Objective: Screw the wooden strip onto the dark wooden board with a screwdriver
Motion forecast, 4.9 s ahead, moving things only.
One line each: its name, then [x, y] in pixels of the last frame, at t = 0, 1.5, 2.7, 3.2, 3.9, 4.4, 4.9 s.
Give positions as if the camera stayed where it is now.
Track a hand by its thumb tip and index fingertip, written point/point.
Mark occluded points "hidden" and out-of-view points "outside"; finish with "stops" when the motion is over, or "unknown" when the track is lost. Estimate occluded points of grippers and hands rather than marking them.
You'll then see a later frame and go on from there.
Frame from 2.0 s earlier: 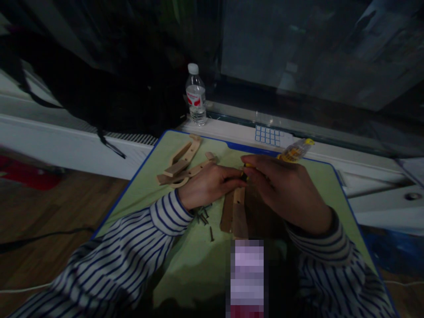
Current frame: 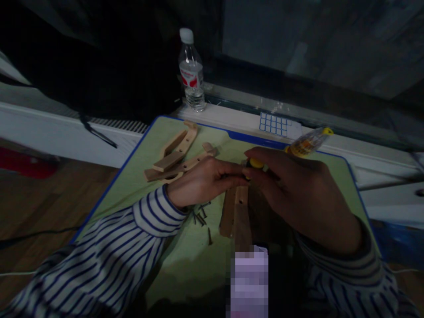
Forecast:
right hand: [251, 171]/[247, 159] [253, 172]/[245, 163] [256, 174]/[245, 164] [250, 173]/[247, 165] [263, 172]/[244, 157] [257, 169]/[248, 163] [256, 172]/[250, 165]

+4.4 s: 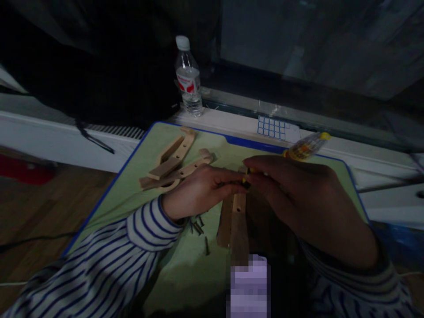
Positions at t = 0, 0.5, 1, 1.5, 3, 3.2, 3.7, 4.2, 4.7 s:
left hand: [241, 189]/[248, 189] [243, 189]/[246, 186] [244, 187]/[245, 184] [243, 187]/[249, 185] [245, 189]/[249, 189] [244, 188]/[249, 188] [244, 187]/[244, 186] [243, 187]/[244, 186] [242, 188]/[240, 195]
right hand: [255, 177]/[245, 171] [253, 181]/[248, 173] [255, 182]/[235, 172] [260, 184]/[247, 176] [251, 184]/[247, 178] [250, 185]/[246, 177] [249, 189]/[242, 177] [245, 185]/[239, 170] [247, 179]/[247, 169]

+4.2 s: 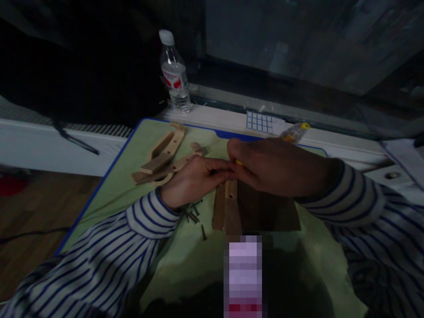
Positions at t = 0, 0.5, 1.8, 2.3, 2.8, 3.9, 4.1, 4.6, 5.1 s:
yellow and black screwdriver: [239, 163] [240, 163] [266, 163] [285, 199] [275, 194] [281, 233] [281, 240] [286, 244] [286, 244]
left hand: [233, 175]/[234, 175] [232, 176]/[231, 183] [217, 171]/[220, 161] [218, 231]/[220, 196] [214, 222]/[217, 196] [176, 232]/[177, 225] [176, 231]/[179, 224] [185, 214]/[190, 202] [185, 215]/[191, 209]
right hand: [234, 171]/[228, 158] [235, 166]/[235, 157] [265, 162]/[262, 158] [289, 212]/[287, 196] [279, 205]/[277, 189] [286, 250]/[283, 233] [285, 251]/[282, 235] [217, 255]/[212, 243] [214, 254]/[209, 242]

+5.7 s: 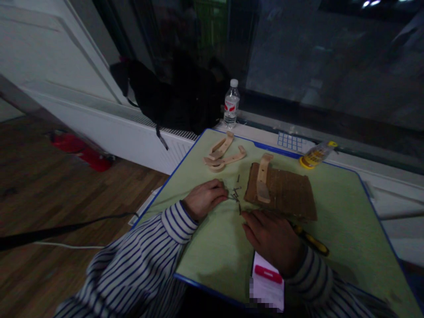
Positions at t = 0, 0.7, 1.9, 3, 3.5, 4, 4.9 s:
small metal screw: hidden hidden hidden [248, 199] [256, 178] hidden hidden
left hand: [227, 198]/[227, 199] [226, 196]/[227, 199] [226, 201]/[232, 203] [236, 187]/[233, 190] [261, 172]/[258, 173] [246, 190]/[246, 195] [255, 181]/[258, 171]
right hand: [246, 225]/[242, 217] [250, 223]/[239, 209] [246, 218]/[239, 204] [251, 204]/[250, 204] [260, 182]/[260, 179] [278, 180]/[272, 170] [272, 177]/[266, 174]

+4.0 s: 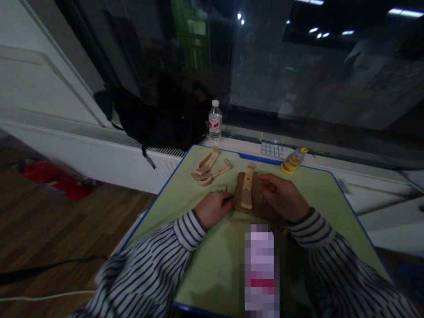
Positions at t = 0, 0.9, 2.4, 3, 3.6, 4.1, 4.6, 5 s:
left hand: [234, 201]/[235, 206] [241, 191]/[244, 181] [237, 192]/[241, 184] [237, 192]/[243, 185] [241, 190]/[246, 187] [239, 192]/[247, 186] [239, 190]/[248, 185] [242, 191]/[252, 185]
right hand: [261, 187]/[256, 178] [256, 185]/[251, 183] [249, 192]/[246, 195] [253, 191]/[248, 188] [252, 216]/[250, 195] [252, 213]/[244, 201] stops

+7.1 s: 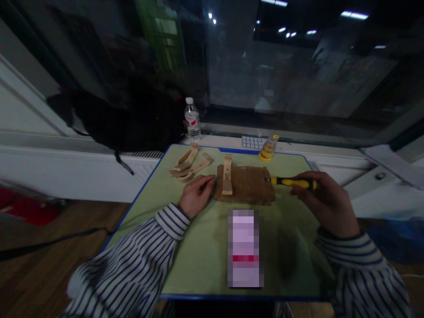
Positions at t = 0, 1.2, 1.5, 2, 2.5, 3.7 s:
yellow and black screwdriver: [292, 183] [231, 148] [231, 149] [228, 151] stops
left hand: [213, 182]/[216, 177] [222, 180]/[227, 170] stops
right hand: [295, 190]/[300, 179] [229, 146]/[230, 133] [228, 148]/[229, 136] [226, 151]/[225, 139] stops

